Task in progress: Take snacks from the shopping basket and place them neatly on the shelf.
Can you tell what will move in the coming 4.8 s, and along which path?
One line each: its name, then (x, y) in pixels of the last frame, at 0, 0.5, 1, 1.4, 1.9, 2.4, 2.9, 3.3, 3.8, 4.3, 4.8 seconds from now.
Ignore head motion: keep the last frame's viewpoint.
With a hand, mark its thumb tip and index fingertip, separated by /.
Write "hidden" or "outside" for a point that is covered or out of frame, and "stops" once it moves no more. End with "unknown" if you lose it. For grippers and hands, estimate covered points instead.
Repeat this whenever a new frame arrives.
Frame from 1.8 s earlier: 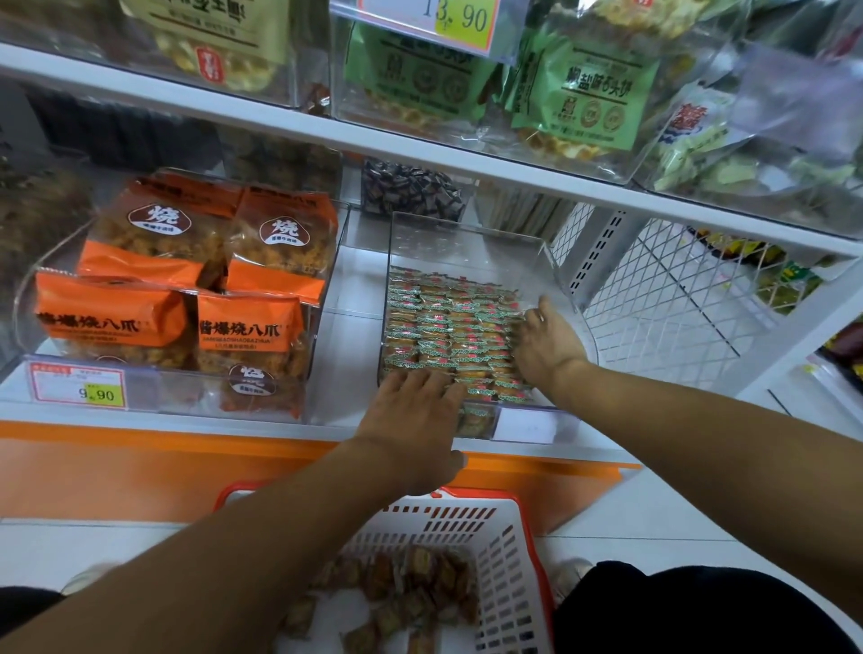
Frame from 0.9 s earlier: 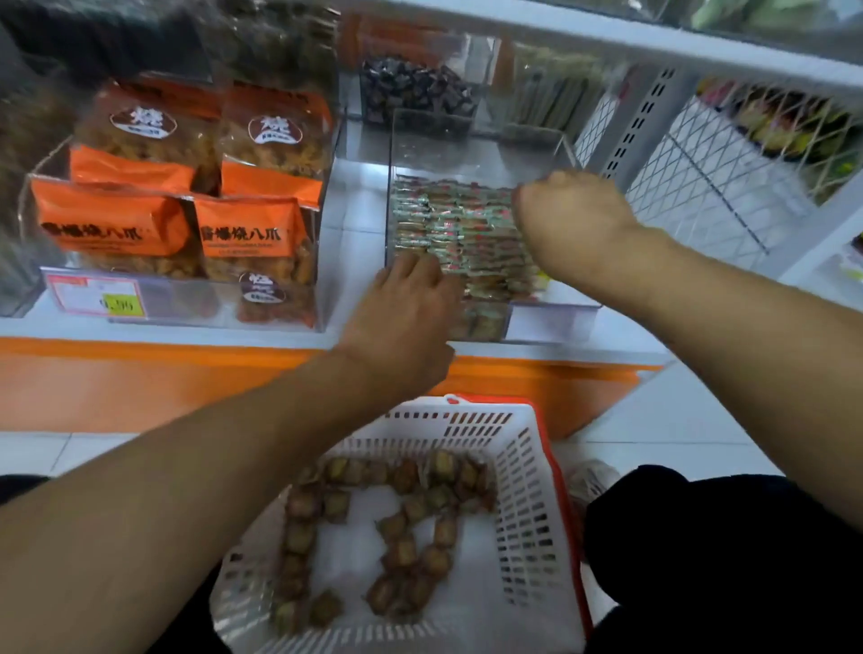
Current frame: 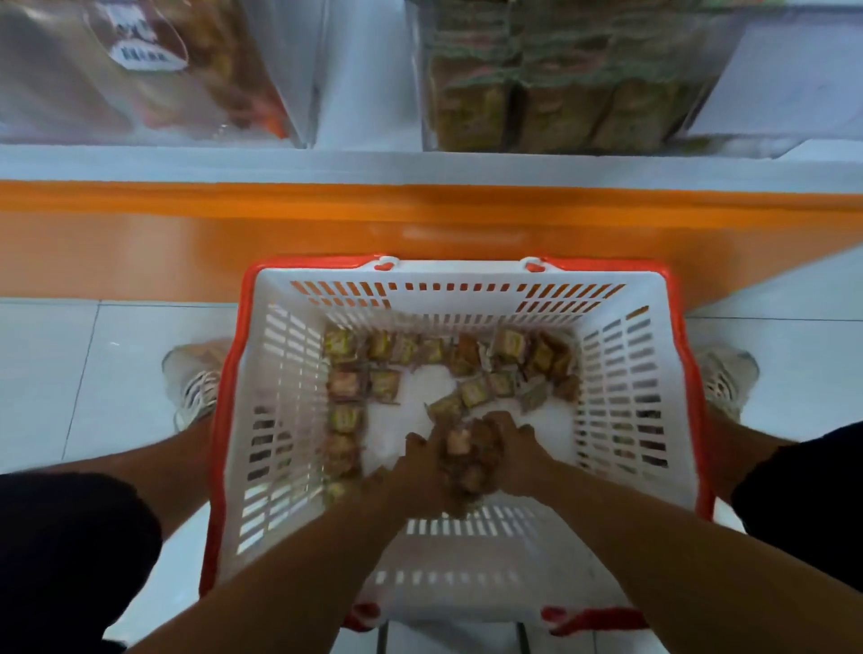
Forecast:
bunch of small wrapped cakes: (468, 458) (450, 446) (465, 386) (624, 129) hidden hidden hidden hidden hidden hidden hidden
right hand: (476, 485)/(489, 425) (449, 462)/(435, 429) (467, 442)/(452, 379) (662, 266)/(578, 110) unknown

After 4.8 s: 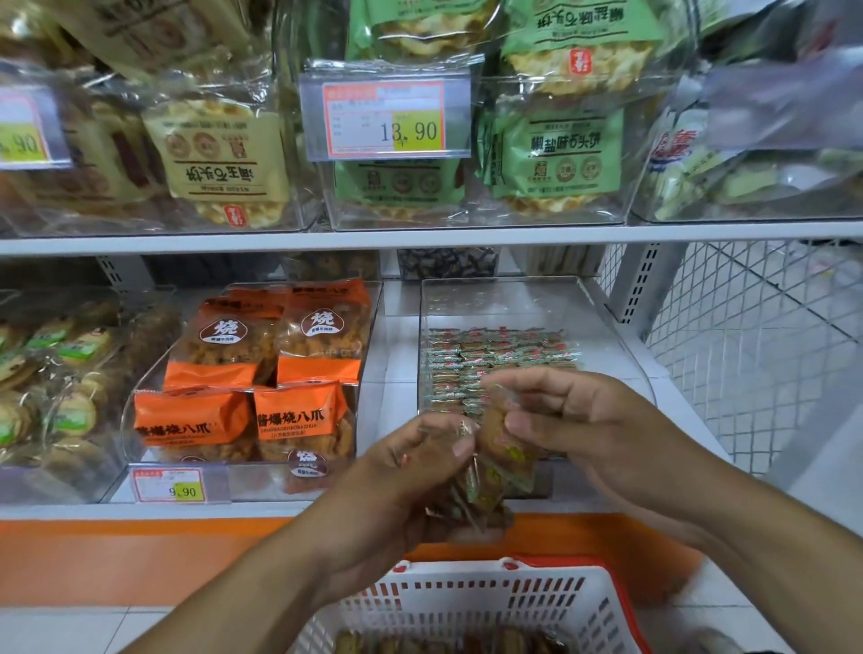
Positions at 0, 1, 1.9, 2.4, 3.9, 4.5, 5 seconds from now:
bunch of small wrapped cakes: (483, 458) (459, 437) (466, 432) (460, 433) (469, 441) (473, 457) (480, 474)
left hand: (480, 445)/(482, 443) (455, 415)/(443, 396) (500, 431)/(494, 421) (495, 429)/(486, 421) (449, 404)/(467, 411) (453, 427)/(468, 435) (451, 428)/(483, 459)
right hand: (509, 422)/(482, 380) (502, 447)/(488, 394) (586, 405)/(588, 395) (586, 412)/(573, 381) (468, 491)/(467, 438) (500, 465)/(486, 433) (502, 495)/(493, 446)

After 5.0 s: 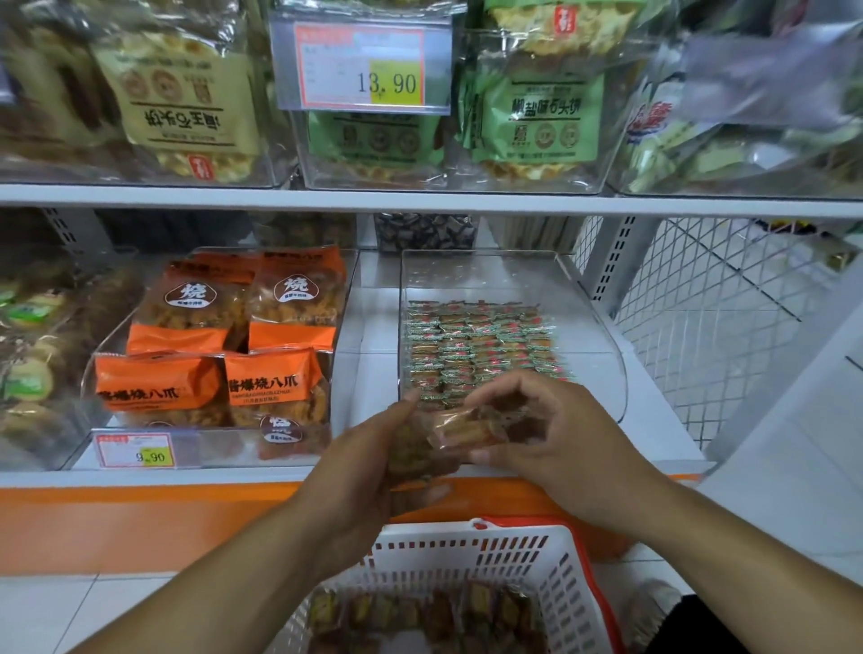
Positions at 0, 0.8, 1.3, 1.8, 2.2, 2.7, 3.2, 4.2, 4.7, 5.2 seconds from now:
bunch of small wrapped cakes: (452, 434) (450, 413) (458, 427) (445, 403) (498, 368) (565, 385) (559, 392) (552, 398) (562, 397) (558, 392)
left hand: (425, 391)/(455, 422) (440, 411)/(433, 375) (417, 395)/(458, 400) (413, 359)/(432, 362) (456, 384)/(480, 325) (473, 478)/(482, 398) (480, 485)/(484, 396) stops
right hand: (472, 454)/(465, 407) (482, 430)/(481, 360) (478, 447)/(461, 404) (466, 409)/(432, 400) (509, 372)/(475, 357) (599, 415)/(563, 392) (570, 414)/(565, 396) (569, 403)/(560, 397) (571, 384)/(577, 395) (578, 390)/(584, 397)

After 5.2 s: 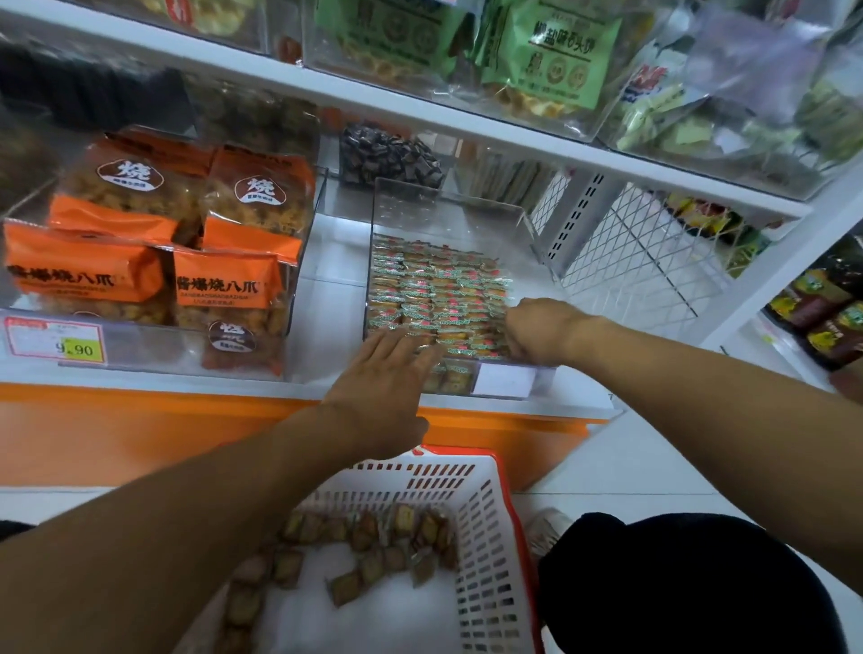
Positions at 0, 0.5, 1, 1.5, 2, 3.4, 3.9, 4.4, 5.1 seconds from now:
bunch of small wrapped cakes: (367, 550) (367, 550) (367, 550) (347, 554) (328, 578) (437, 339) (418, 322) (412, 326) (407, 299)
left hand: (427, 415)/(443, 334) (360, 462)/(381, 424) (272, 565)/(279, 510) (269, 563)/(280, 529) (284, 606)/(295, 588) (419, 327)/(447, 340) (420, 348)/(432, 347) (410, 341)/(420, 339) (388, 312)/(383, 289)
right hand: (526, 339)/(531, 345) (468, 359)/(444, 358) (387, 592)/(376, 519) (364, 593)/(361, 516) (357, 576)/(339, 555) (412, 339)/(417, 285) (454, 318)/(443, 241) (442, 323)/(427, 295) (466, 303)/(439, 285)

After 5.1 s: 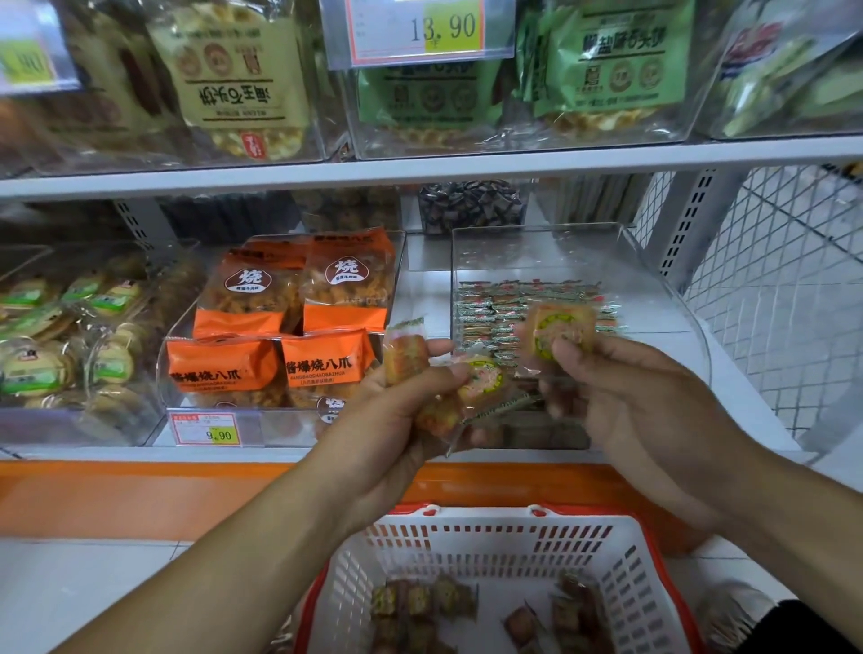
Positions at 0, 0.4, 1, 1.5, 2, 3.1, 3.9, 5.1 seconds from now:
bunch of small wrapped cakes: (479, 371) (473, 396) (481, 407) (485, 422) (462, 395) (474, 401) (497, 440) (499, 393)
left hand: (468, 377)/(464, 349) (497, 399)/(472, 355) (488, 405)/(472, 366) (458, 378)/(462, 391) (415, 338)/(419, 335) (436, 351)/(461, 356) (463, 394)/(471, 377) (485, 388)/(474, 326)
right hand: (555, 357)/(521, 338) (518, 407)/(480, 407) (542, 423)/(503, 388) (534, 445)/(496, 412) (493, 420)/(475, 382) (509, 442)/(489, 371) (509, 470)/(482, 395) (514, 421)/(476, 363)

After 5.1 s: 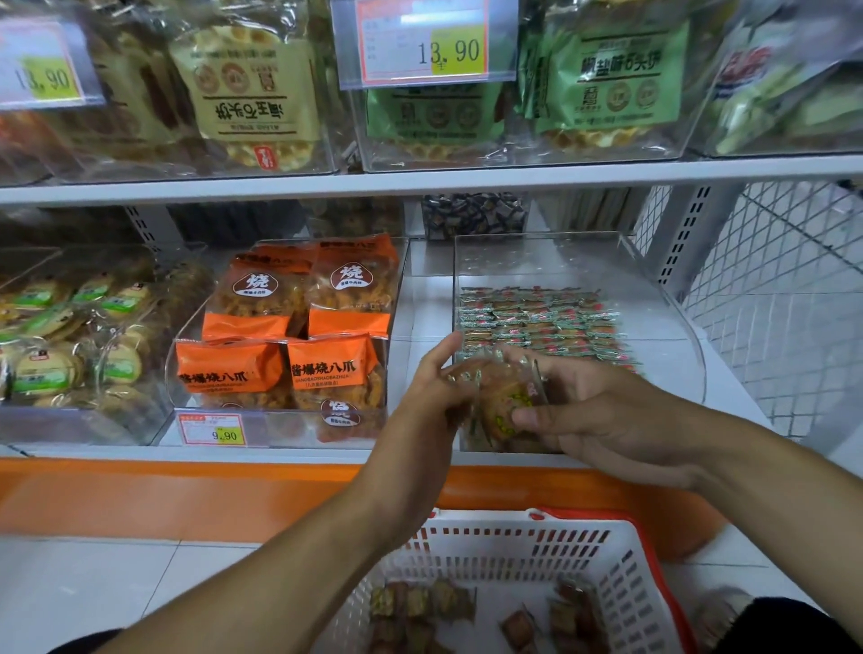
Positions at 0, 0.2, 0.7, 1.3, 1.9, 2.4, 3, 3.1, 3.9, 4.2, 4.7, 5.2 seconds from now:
bunch of small wrapped cakes: (499, 398) (504, 380) (489, 288) (476, 282) (475, 292) stops
handful of small yellow-label wrapped cakes: hidden hidden hidden hidden outside outside outside outside outside outside outside (426, 571)
handful of small brown wrapped cakes: hidden hidden hidden hidden outside outside outside outside outside outside outside (501, 612)
left hand: (484, 393)/(475, 332) (480, 325)/(467, 296) unknown
right hand: (513, 425)/(477, 368) (509, 419)/(468, 342) (476, 315)/(484, 275) (481, 296)/(492, 251) (496, 264)/(497, 233) outside/(495, 627) outside outside outside outside outside (514, 590)/(484, 600)

